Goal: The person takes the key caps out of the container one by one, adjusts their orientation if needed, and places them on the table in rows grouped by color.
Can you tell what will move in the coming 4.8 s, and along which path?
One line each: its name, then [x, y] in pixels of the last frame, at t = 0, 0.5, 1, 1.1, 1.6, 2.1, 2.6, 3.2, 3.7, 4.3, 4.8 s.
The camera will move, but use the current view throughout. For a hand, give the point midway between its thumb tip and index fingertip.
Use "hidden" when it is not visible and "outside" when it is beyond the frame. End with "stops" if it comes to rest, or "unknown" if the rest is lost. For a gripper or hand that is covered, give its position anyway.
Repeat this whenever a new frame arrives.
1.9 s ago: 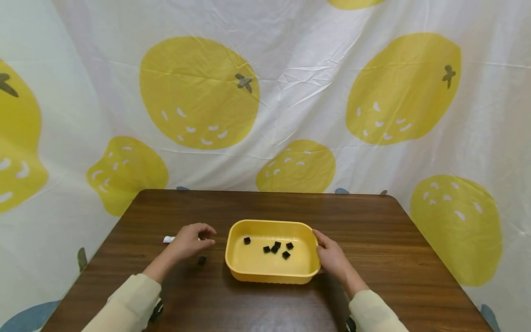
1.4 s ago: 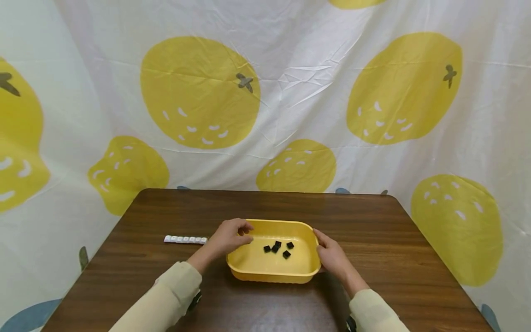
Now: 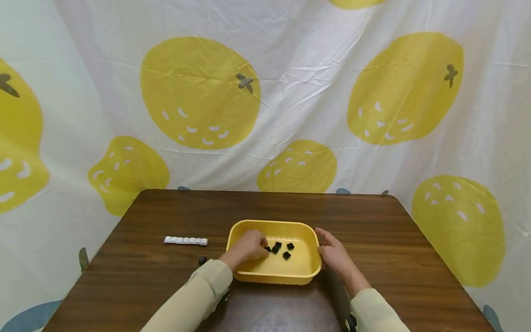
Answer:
black key cap: [268, 249] [266, 247] [265, 245] [265, 244] [261, 239] [258, 236] [236, 229] [203, 237] [188, 255] [196, 260] [196, 260]
left hand: [270, 247] [268, 245] [267, 242] [268, 242] [269, 240] [263, 233] [244, 226] [212, 234] [197, 251] [204, 255] [204, 256]

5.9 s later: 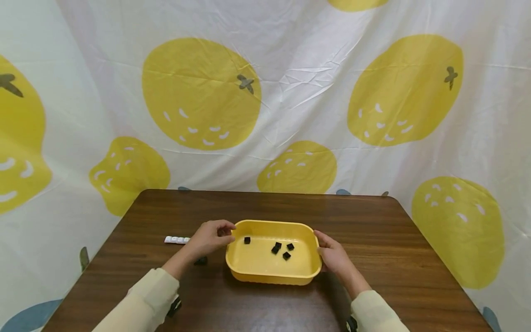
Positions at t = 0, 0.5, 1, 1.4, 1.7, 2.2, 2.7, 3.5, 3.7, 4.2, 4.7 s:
black key cap: [275, 250] [275, 250] [275, 249] [274, 249] [275, 250] [275, 248] [272, 243] [266, 240] [262, 239] [245, 232] [220, 230]
left hand: [240, 230] [268, 236] [278, 243] [276, 247] [274, 248] [276, 246] [275, 241] [271, 238] [267, 236] [252, 229] [228, 227]

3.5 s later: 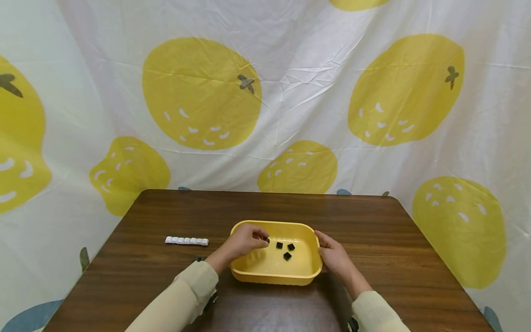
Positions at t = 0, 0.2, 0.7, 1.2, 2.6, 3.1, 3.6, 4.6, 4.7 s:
black key cap: [267, 240] [263, 240] [246, 232] [221, 231] [191, 259] stops
left hand: [271, 238] [268, 237] [252, 229] [229, 227] [200, 254] [199, 252] [200, 253] stops

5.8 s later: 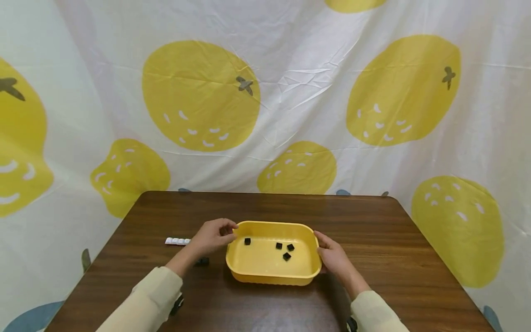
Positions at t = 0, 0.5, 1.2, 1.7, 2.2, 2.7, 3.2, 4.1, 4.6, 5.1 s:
black key cap: [286, 256] [286, 256] [289, 255] [282, 250] [275, 244] [271, 243] [261, 240] [214, 233] [183, 253] [185, 260]
left hand: [242, 229] [282, 242] [289, 255] [284, 247] [280, 242] [276, 241] [265, 237] [222, 230] [193, 251] [194, 258]

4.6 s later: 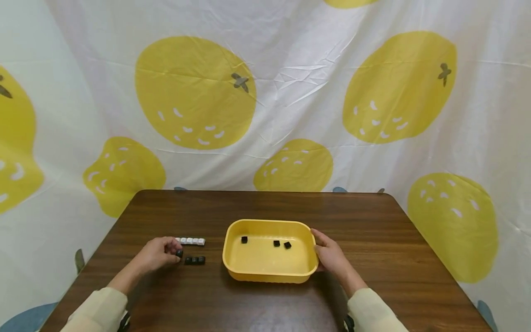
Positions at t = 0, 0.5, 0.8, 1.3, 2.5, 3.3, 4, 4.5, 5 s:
left hand: [189, 250] [190, 257] [191, 257] [197, 239] [276, 234] [276, 239] [273, 240] [282, 238] [276, 242]

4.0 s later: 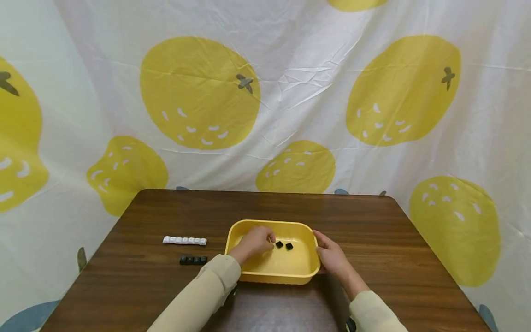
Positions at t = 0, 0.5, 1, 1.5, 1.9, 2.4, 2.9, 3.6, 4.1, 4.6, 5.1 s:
black key cap: [279, 244] [279, 243] [276, 246] [278, 246] [279, 247] [274, 246] [269, 245] [267, 251] [268, 250] [266, 245] [250, 230]
left hand: [275, 241] [284, 239] [278, 243] [272, 244] [282, 237] [281, 244] [271, 243] [266, 242] [270, 246] [268, 243] [254, 229]

